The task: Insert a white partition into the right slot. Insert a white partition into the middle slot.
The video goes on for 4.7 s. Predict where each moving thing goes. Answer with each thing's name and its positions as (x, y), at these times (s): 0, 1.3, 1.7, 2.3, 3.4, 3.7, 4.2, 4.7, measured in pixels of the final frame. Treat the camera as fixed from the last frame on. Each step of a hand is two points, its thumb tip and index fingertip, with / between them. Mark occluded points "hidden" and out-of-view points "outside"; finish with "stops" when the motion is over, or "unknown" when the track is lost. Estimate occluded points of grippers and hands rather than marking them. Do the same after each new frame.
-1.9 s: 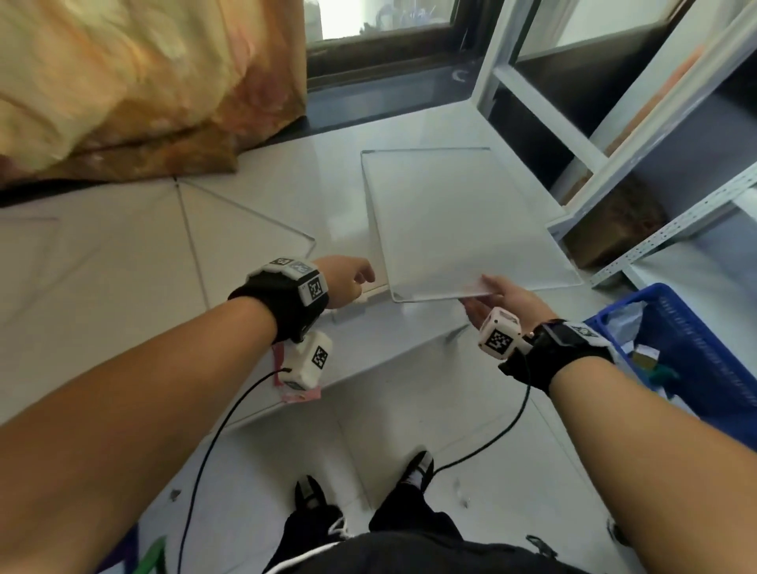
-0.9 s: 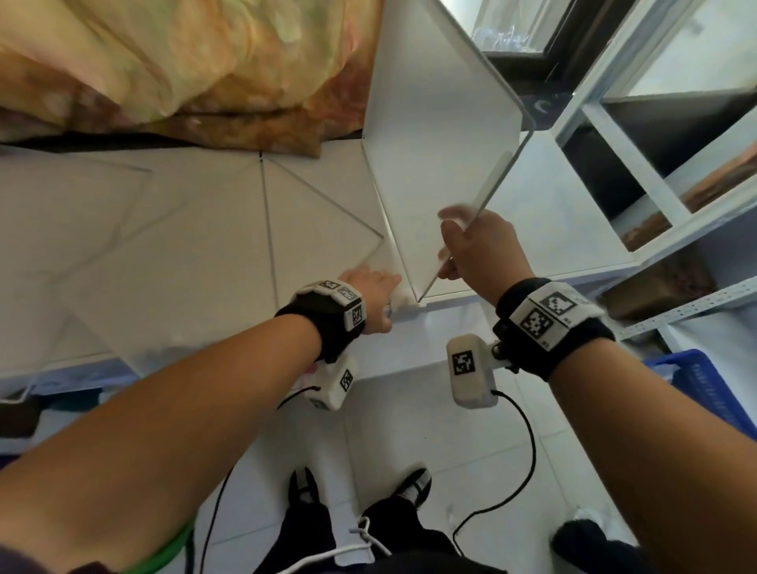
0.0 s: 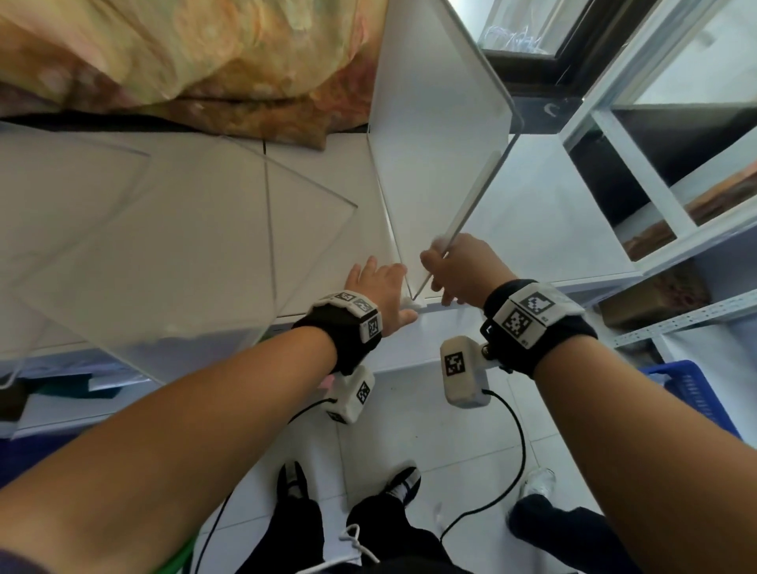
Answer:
translucent white partition: (438, 124) (430, 137) (435, 139) (436, 140) (427, 127) stops
translucent white partition: (195, 243) (195, 243) (195, 243) (195, 243) (195, 243) (195, 243) (205, 248) (215, 175)
left hand: (417, 309)/(403, 262) (413, 308)/(403, 262) (414, 309)/(402, 262) (413, 311)/(402, 264) (291, 330)/(273, 304) (272, 337)/(252, 324) (266, 339)/(250, 334) (240, 232)/(207, 240)
right hand: (430, 253)/(430, 273) (427, 288)/(426, 281) (418, 275)/(422, 293) (421, 282)/(425, 293) (361, 308)/(350, 322) (327, 275)/(317, 285) (292, 268)/(284, 275) (299, 290)/(297, 286)

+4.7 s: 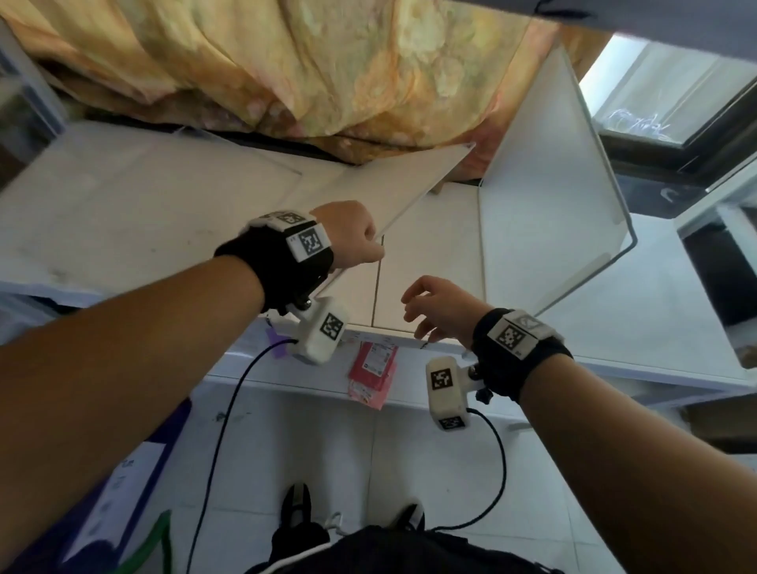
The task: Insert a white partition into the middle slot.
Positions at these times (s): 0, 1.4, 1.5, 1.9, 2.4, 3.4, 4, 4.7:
translucent white partition: (361, 201) (376, 190) (375, 183) (356, 164) (327, 160) (321, 159) (329, 164) (319, 162)
left hand: (378, 250)/(357, 251) (320, 310)/(332, 259) (330, 323)/(326, 260) (337, 318)/(326, 274) (280, 310)/(290, 267) (291, 328)/(298, 267) (291, 329)/(299, 263) (291, 329)/(302, 261)
right hand: (407, 308)/(404, 304) (380, 243)/(366, 249) (375, 227)/(367, 234) (325, 243)/(341, 230) (287, 270)/(295, 287) (276, 259)/(283, 282) (288, 281)/(292, 287) (288, 283)/(299, 297)

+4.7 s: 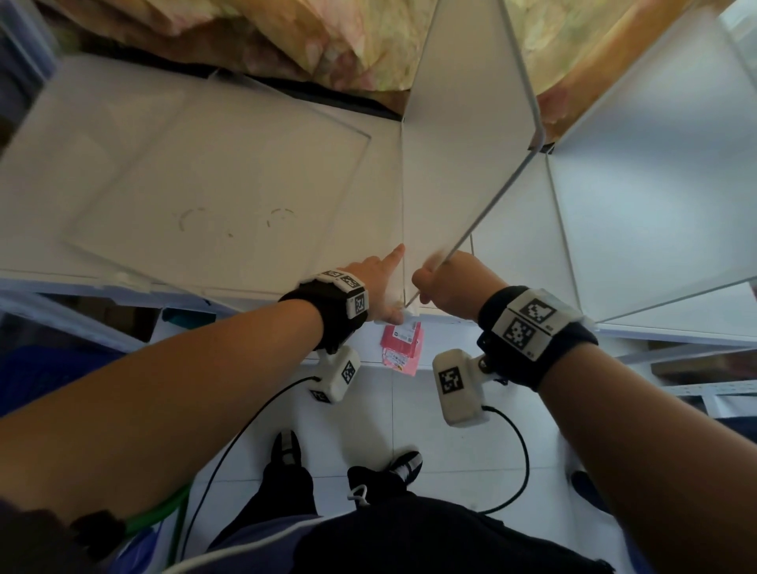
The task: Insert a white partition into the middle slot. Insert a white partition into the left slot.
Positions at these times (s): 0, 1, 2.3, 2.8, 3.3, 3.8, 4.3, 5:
translucent white partition: (225, 189) (225, 189) (225, 189) (225, 189) (235, 171) (229, 102) (184, 33) (114, 44)
left hand: (405, 321)/(402, 244) (405, 322)/(401, 243) (291, 320)/(283, 309) (200, 272)/(209, 258) (128, 237)/(142, 218) (165, 246)/(135, 224) (136, 212)/(136, 205) (80, 254)/(82, 236)
right hand: (427, 276)/(431, 290) (423, 293)/(418, 277) (383, 330)/(381, 348) (297, 291)/(297, 303) (269, 256)/(262, 259) (234, 111)/(222, 129) outside/(86, 97) (31, 141)/(45, 190)

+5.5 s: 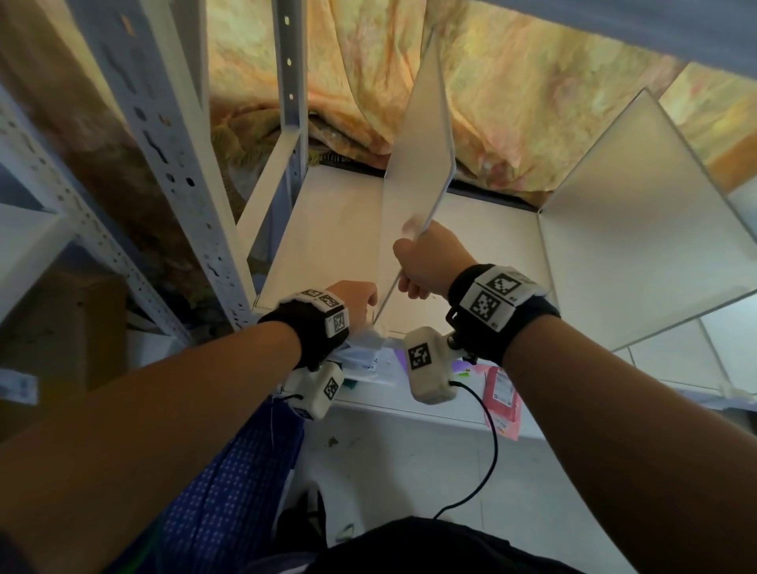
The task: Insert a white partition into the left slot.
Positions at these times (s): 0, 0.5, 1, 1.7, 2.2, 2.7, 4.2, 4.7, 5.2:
translucent white partition: (416, 172) (420, 171) (434, 176) (429, 174) (447, 182) (439, 186) (413, 184) (413, 184) (408, 196)
left hand: (375, 324)/(369, 306) (376, 329)/(367, 313) (374, 335)/(368, 308) (379, 345)/(374, 296) (379, 345)/(378, 283) (381, 342)/(379, 284) (376, 340)/(377, 261) (374, 336)/(374, 272) (368, 338)/(372, 286)
right hand: (406, 246)/(401, 250) (398, 244)/(397, 253) (400, 291)/(389, 299) (390, 296)/(387, 305) (390, 303)/(395, 319) (391, 298)/(393, 310) (388, 305)/(387, 302) (377, 307)/(377, 320) (382, 320)/(401, 320)

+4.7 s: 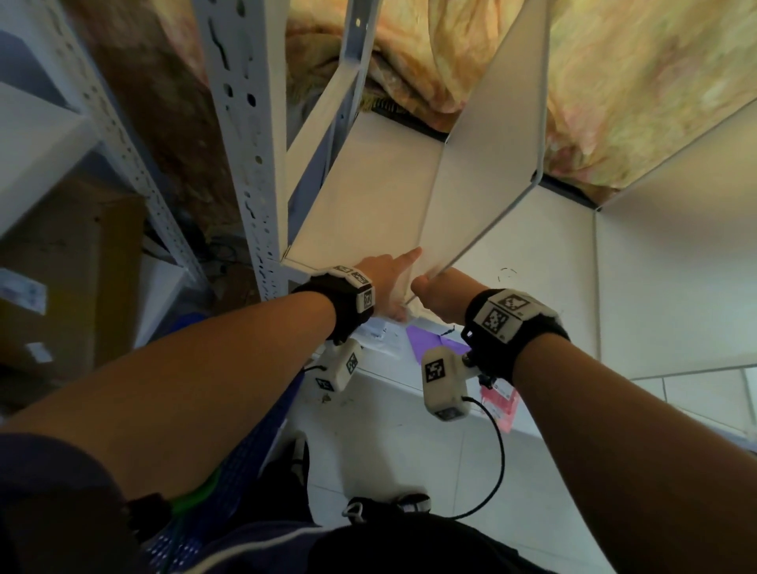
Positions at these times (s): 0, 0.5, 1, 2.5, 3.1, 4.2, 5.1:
translucent white partition: (488, 154) (479, 167) (479, 167) (539, 206) stops
left hand: (405, 313)/(417, 244) (399, 314)/(411, 259) (396, 304)/(405, 248) (462, 322)/(414, 261) (468, 326)/(415, 285) (461, 324)/(409, 277) (457, 329)/(446, 309)
right hand: (418, 284)/(415, 297) (422, 300)/(443, 304) (425, 305)/(459, 319) (460, 322)/(479, 320) (459, 318)/(480, 319) (460, 330)/(483, 324) (472, 303)/(471, 322)

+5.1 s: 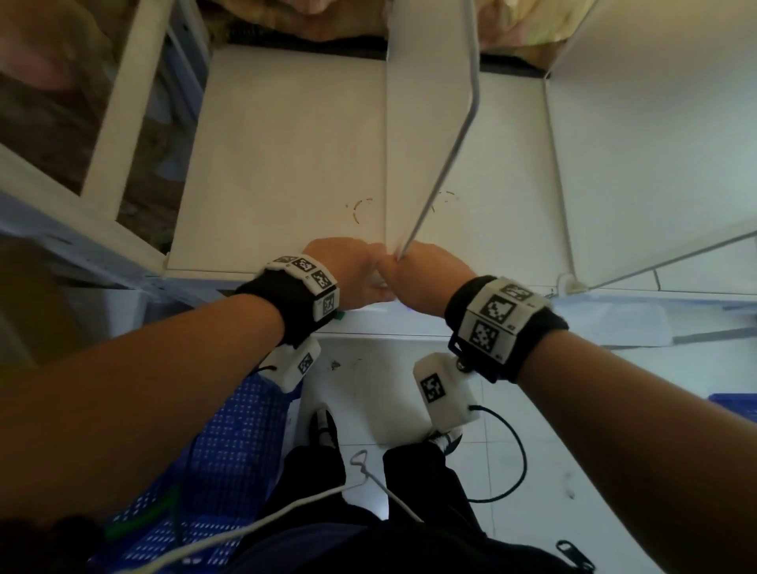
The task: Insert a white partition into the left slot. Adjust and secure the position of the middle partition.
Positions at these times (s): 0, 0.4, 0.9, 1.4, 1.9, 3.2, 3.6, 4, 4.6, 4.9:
translucent white partition: (662, 130) (662, 130) (662, 130) (662, 130) (662, 130) (692, 141) (699, 135) (669, 130) (673, 125) (657, 125)
translucent white partition: (428, 107) (440, 114) (425, 87) (364, 145) stops
left hand: (392, 286)/(378, 264) (391, 290)/(372, 263) (391, 292)/(362, 282) (476, 332)/(447, 336) (563, 310)/(546, 285) (570, 300)/(543, 270) (566, 310)/(544, 273) (564, 307)/(546, 271) (556, 301)/(543, 270) (548, 302)/(541, 270)
right hand: (385, 257)/(395, 278) (399, 274)/(395, 273) (382, 282)/(409, 304) (616, 329)/(624, 346) (629, 284)/(651, 286) (590, 297)/(620, 294) (595, 288)/(600, 292) (578, 291)/(585, 287) (571, 299)/(591, 289) (573, 300)/(598, 288)

